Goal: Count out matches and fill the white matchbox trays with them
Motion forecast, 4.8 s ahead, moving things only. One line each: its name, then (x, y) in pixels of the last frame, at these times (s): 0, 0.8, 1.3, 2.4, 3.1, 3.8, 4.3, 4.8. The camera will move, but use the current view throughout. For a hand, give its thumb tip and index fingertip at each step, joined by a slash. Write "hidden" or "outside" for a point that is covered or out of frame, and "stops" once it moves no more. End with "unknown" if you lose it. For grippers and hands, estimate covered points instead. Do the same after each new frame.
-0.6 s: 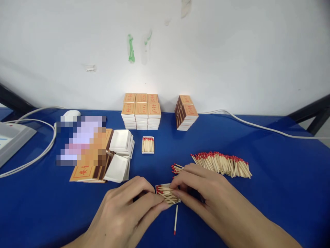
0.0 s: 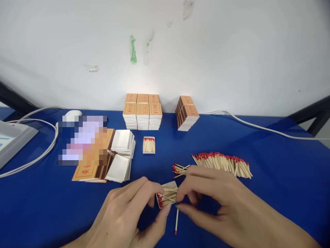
small bunch of red-tipped matches: (180, 170) (180, 170) (180, 170) (180, 170) (180, 171) (171, 193) (169, 191) hidden
left hand: (163, 201)/(164, 197) (168, 206)/(168, 188) (168, 206)/(167, 197) (169, 206)/(168, 189) (167, 207)/(168, 190) (166, 204)/(164, 188) (166, 202)/(162, 187) (163, 202)/(168, 186)
right hand: (181, 202)/(181, 210) (177, 193)/(177, 202) (168, 199)/(172, 207) (186, 174)/(184, 168) (190, 171)/(185, 176) (190, 191)/(181, 200) (178, 187)/(180, 196) (178, 194)/(178, 197)

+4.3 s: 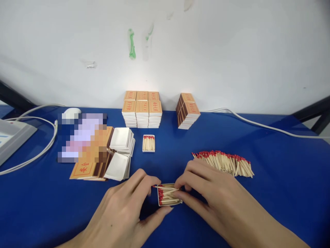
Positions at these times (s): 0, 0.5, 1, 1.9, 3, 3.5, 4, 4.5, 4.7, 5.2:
white matchbox tray with matches: (170, 195) (169, 195) (169, 190) (168, 188) (169, 194) (169, 193) (165, 180) (167, 181) (167, 182) (168, 186)
left hand: (165, 201)/(162, 186) (162, 201)/(168, 185) (157, 199)/(160, 186) (160, 202)/(167, 182) (163, 203)/(169, 191) (162, 201)/(167, 182) (155, 199)/(163, 171) (155, 196)/(162, 170) (156, 197)/(163, 170) (157, 202)/(166, 171)
right hand: (178, 186)/(179, 195) (177, 193)/(178, 196) (178, 191)/(179, 197) (180, 184)/(179, 192) (175, 187)/(177, 191) (174, 190)/(174, 185) (178, 185)/(176, 180) (173, 201)/(171, 166) (174, 196)/(168, 175) (173, 198)/(164, 178)

